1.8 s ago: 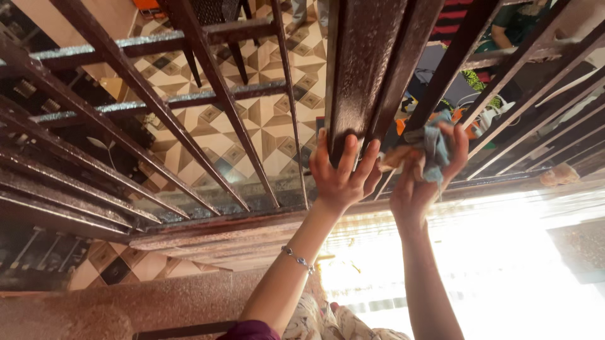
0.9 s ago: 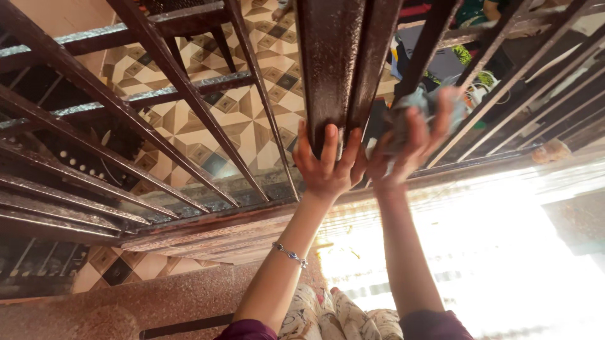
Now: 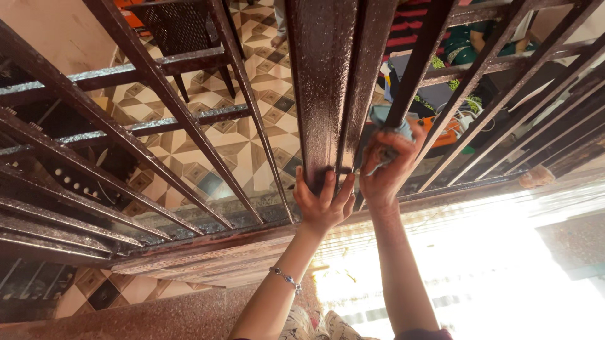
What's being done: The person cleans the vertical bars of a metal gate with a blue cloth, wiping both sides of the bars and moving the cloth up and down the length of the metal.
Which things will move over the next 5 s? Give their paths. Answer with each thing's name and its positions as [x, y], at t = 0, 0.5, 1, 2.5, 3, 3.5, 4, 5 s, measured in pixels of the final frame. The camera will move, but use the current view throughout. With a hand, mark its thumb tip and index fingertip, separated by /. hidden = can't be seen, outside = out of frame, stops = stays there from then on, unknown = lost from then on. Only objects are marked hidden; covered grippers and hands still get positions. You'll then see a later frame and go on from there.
blue cloth: [389, 127] [376, 176] [398, 131] [418, 135] [398, 151] [392, 184] [418, 201] [423, 177]
left hand: [354, 192]/[352, 173] [358, 189]/[352, 170] [357, 190]/[356, 172] [342, 192]/[337, 176] [373, 172]/[329, 160] [357, 168]/[336, 162] [355, 167]/[340, 169] [356, 167]/[341, 170]
right hand: [381, 138]/[390, 130] [370, 188]/[368, 171] [389, 125]/[400, 111] [412, 130]/[423, 122] [396, 155]/[399, 148] [388, 187]/[386, 176] [408, 202]/[417, 194] [434, 181]/[420, 172]

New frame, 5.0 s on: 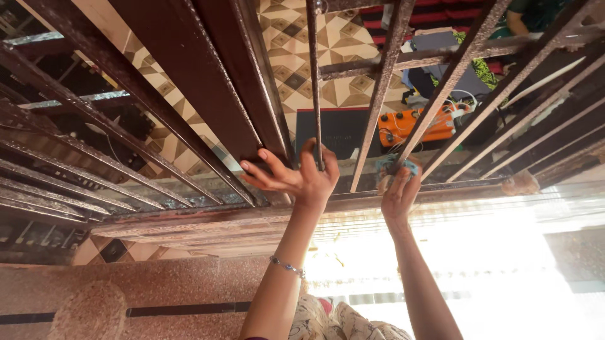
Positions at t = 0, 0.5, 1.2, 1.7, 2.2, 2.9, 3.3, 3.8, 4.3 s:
blue cloth: [397, 168] [554, 112] [430, 169] [482, 195] [485, 136] [586, 165] [574, 115] [485, 175] [517, 200]
left hand: [322, 147]/[309, 149] [326, 151]/[311, 139] [363, 176]/[330, 155] [398, 153]/[406, 135] [394, 149]/[401, 144] [394, 152]/[401, 152] stops
right hand: [406, 173]/[397, 163] [542, 116]/[569, 107] [407, 155]/[424, 154] [469, 179]/[484, 175] [477, 125]/[478, 129] [568, 162]/outside [581, 103]/[597, 97] [468, 166]/[496, 167] [491, 204]/[522, 194]

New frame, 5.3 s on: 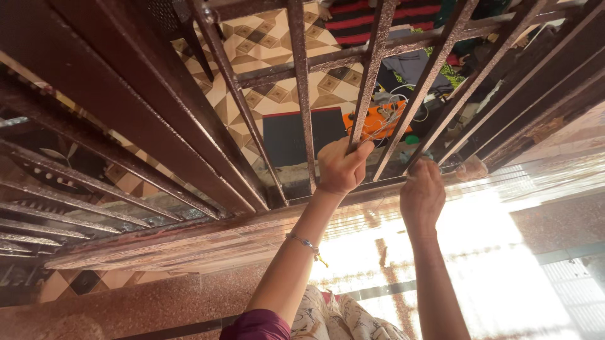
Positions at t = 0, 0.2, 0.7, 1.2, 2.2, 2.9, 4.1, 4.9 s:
blue cloth: [423, 160] [423, 160] [391, 169] [383, 168] [361, 187] [344, 194] [385, 186] [384, 186]
left hand: [364, 146]/[371, 146] [365, 146]/[372, 144] [365, 147]/[372, 143] [379, 146]/[386, 136] [358, 149]/[364, 139] stops
right hand: [418, 172]/[412, 165] [417, 176]/[414, 165] [384, 180]/[381, 165] [379, 186]/[382, 170] [360, 200]/[356, 185] [335, 207]/[324, 194] [374, 200]/[367, 194] [370, 200]/[365, 192]

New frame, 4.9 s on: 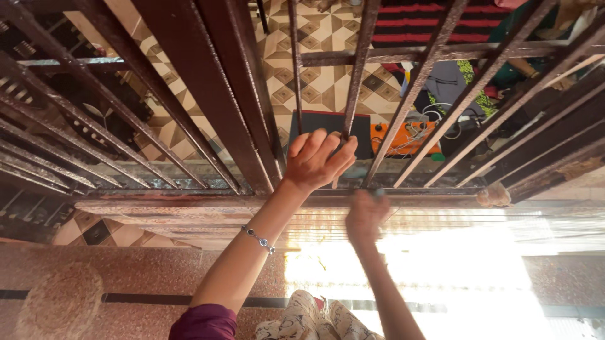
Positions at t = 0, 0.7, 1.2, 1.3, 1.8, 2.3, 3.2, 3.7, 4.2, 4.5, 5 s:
blue cloth: [377, 194] [449, 192] [398, 188] [371, 191] [405, 195] [431, 192] [416, 194] [316, 190] [259, 98] [277, 131] [297, 118]
left hand: [350, 144]/[353, 138] [346, 144]/[351, 138] [349, 144]/[351, 137] [350, 145]/[351, 137] [345, 145]/[347, 139] [344, 146]/[347, 141] [343, 153]/[344, 144] [288, 154]/[291, 149] [247, 123]/[249, 109] [257, 115]/[259, 100] [258, 112]/[262, 99]
right hand: [360, 204]/[357, 195] [433, 204]/[430, 194] [380, 196]/[377, 198] [356, 195]/[352, 195] [390, 202]/[389, 194] [407, 194]/[402, 200] [404, 194]/[403, 202] [313, 204]/[306, 195] [255, 127]/[249, 113] [266, 138]/[269, 135] [288, 117]/[292, 121]

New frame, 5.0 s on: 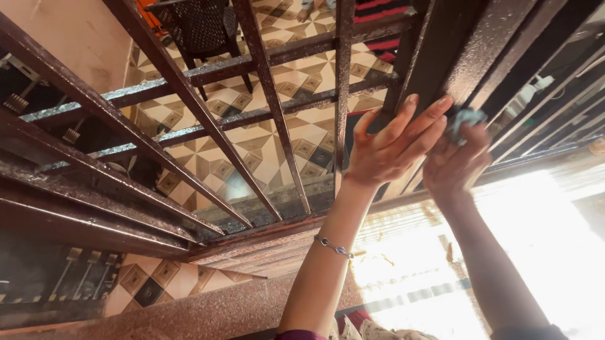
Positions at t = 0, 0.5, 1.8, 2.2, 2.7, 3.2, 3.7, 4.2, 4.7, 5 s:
blue cloth: [463, 126] [436, 160] [357, 197] [392, 143] [389, 117] [364, 180] [341, 146] [358, 146] [349, 183] [319, 203]
left hand: [430, 131]/[444, 116] [437, 129]/[445, 119] [367, 211]/[363, 196] [432, 171]/[407, 146] [413, 118]/[394, 109] [378, 188]/[369, 179] [373, 165]/[341, 148] [368, 144]/[348, 134] [356, 184]/[342, 173] [327, 213]/[307, 198]
right hand: [443, 127]/[461, 131] [423, 173]/[428, 167] [434, 200]/[415, 181] [492, 129]/[505, 91] [491, 118]/[498, 88] [492, 122]/[487, 90] [491, 119]/[489, 90] [489, 121]/[486, 90] [486, 114]/[483, 91] [479, 115]/[495, 81]

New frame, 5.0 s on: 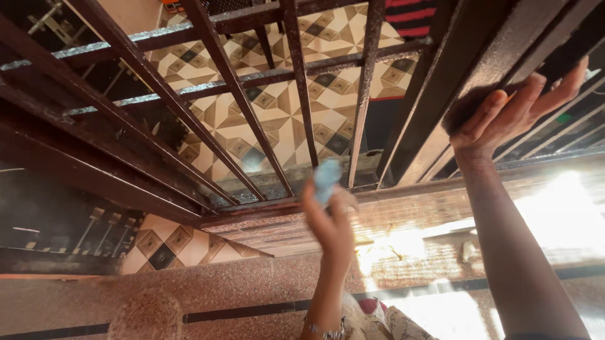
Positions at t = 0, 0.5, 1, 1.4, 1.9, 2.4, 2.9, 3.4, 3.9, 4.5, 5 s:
blue cloth: [327, 179] [319, 132] [304, 174] [259, 124] [286, 167] [291, 170] [288, 180] [213, 137] [259, 182] [179, 143] [202, 185]
left hand: [334, 191]/[316, 173] [327, 137]/[321, 135] [313, 186]/[307, 177] [271, 133]/[269, 131] [293, 175]/[286, 173] [301, 178]/[295, 180] [297, 191]/[301, 196] [224, 148]/[219, 147] [268, 188]/[263, 186] [191, 151]/[184, 146] [214, 185]/[214, 190]
right hand: [508, 101]/[531, 66] [512, 101]/[515, 74] [500, 101]/[523, 70] [500, 104]/[520, 79] [496, 98]/[533, 73] [428, 100]/[492, 66] [366, 116]/[376, 99] [361, 123]/[378, 102] [361, 123]/[381, 101] [364, 122]/[388, 102] [353, 119]/[372, 89]

